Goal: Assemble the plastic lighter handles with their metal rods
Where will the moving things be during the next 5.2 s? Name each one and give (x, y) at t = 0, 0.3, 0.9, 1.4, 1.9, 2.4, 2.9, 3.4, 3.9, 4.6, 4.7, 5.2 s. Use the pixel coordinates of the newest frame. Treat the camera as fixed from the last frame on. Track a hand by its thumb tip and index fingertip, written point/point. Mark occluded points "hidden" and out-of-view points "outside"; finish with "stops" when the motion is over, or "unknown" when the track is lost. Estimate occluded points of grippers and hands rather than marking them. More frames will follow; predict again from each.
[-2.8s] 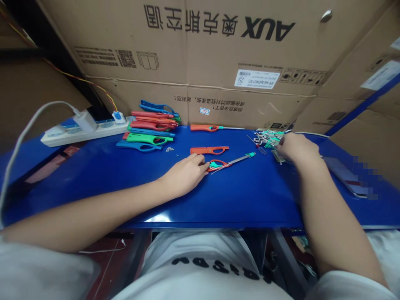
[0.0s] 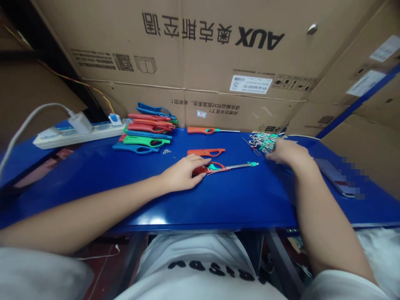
small clear gas cartridge: hidden (225, 152) (199, 146) (204, 153) (207, 158) (204, 158) (205, 162) stops
left hand: (205, 174)/(214, 162) (209, 172)/(214, 153) (197, 149)/(197, 159) (206, 158)/(205, 158) (208, 161)/(208, 162) (208, 162)/(206, 161) (209, 164)/(206, 164) stops

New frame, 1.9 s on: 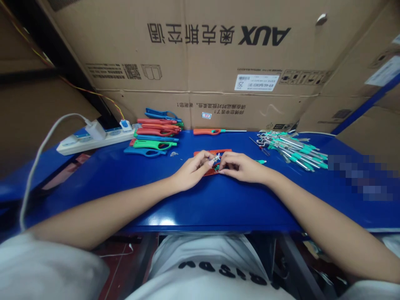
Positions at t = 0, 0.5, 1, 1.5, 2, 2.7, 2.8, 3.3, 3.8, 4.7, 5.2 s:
right hand: (221, 173)/(221, 173) (220, 166)/(223, 165) (221, 162)/(224, 163) stops

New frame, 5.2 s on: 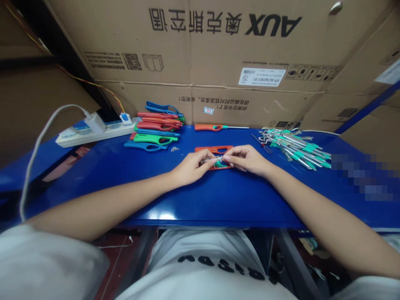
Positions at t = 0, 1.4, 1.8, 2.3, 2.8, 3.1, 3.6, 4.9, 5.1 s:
small clear gas cartridge: (214, 160) (214, 158) (214, 158) (208, 158) (207, 165) (209, 165) (211, 165) hidden hidden
left hand: (217, 161)/(215, 162) (217, 159)/(214, 161) (216, 160)/(213, 162) (216, 160)/(214, 160) (213, 168)/(213, 166) (213, 169)/(215, 166) (214, 167)/(214, 168) (211, 170)/(228, 168) (210, 170)/(227, 168)
right hand: (223, 158)/(222, 160) (220, 154)/(224, 159) (220, 156)/(223, 159) (224, 153)/(223, 156) (227, 150)/(225, 153) (222, 157)/(221, 151) (217, 162)/(218, 151) (235, 167)/(234, 167) (235, 168)/(233, 167)

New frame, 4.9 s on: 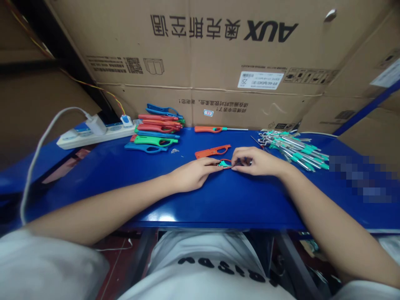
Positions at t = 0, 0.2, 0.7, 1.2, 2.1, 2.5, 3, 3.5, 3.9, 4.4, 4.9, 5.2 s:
orange handle cover half: (212, 152) (212, 152) (212, 152) (212, 152) (212, 152) (214, 151) (208, 148) (213, 154) (211, 155) (218, 150) (220, 159) (220, 163)
left hand: (211, 171)/(228, 169) (210, 171)/(227, 169) (210, 172)/(227, 169) (210, 172)/(225, 169) (208, 171)/(226, 169) (201, 154)/(208, 151) (198, 154)/(201, 152) (201, 154)/(204, 151) (202, 158)/(205, 156) (207, 153)/(209, 150) (212, 156)/(213, 153) (212, 170)/(215, 160)
right hand: (235, 169)/(234, 168) (235, 170)/(233, 169) (233, 167)/(232, 166) (232, 166)/(233, 166) (235, 167)/(239, 166) (236, 154)/(237, 154) (237, 155)/(235, 154) (232, 158)/(224, 154) (233, 157)/(224, 154) (229, 160)/(221, 142) (227, 166)/(221, 155) (226, 169)/(222, 160)

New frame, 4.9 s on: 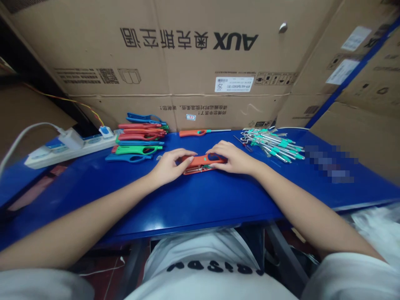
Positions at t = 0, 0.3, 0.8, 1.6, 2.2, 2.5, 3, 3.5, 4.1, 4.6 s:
orange lighter body with metal rod: (204, 168) (206, 168) (205, 169) (205, 164) (205, 159) (205, 158) (205, 159) (204, 162) (200, 156) (202, 164)
left hand: (195, 159)/(197, 156) (197, 173)/(200, 162) (195, 174)/(198, 165) (197, 169)/(196, 166) (193, 161)/(191, 163) (195, 162)/(195, 161) (196, 159)/(198, 160) (197, 167)/(201, 162) (195, 163)/(197, 160) (196, 168)/(199, 162)
right hand: (211, 167)/(205, 157) (211, 170)/(206, 162) (209, 171)/(204, 163) (214, 166)/(212, 165) (216, 160)/(214, 157) (216, 159)/(216, 158) (215, 160)/(211, 159) (212, 162)/(209, 162) (226, 150)/(222, 144) (215, 161)/(212, 161)

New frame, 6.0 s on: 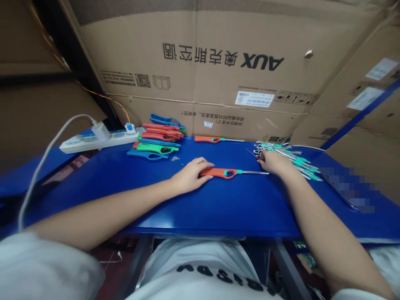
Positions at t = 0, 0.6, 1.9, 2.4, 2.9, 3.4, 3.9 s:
orange handle cover half: (218, 172) (221, 180) (227, 178) (227, 178) (223, 179) stops
small red screwdriver: (254, 154) (200, 158) (226, 149) (223, 153) (220, 159) stops
left hand: (212, 176)/(216, 167) (214, 188)/(222, 180) (215, 168)/(212, 168) (216, 172)/(212, 173) (218, 178)/(215, 177) (216, 188)/(219, 174) (216, 187)/(219, 175)
right hand: (258, 159)/(261, 160) (203, 151)/(207, 157) (232, 129)/(231, 142) (223, 139)/(222, 141) (221, 153)/(214, 135) (220, 154)/(211, 141) (220, 154)/(211, 142)

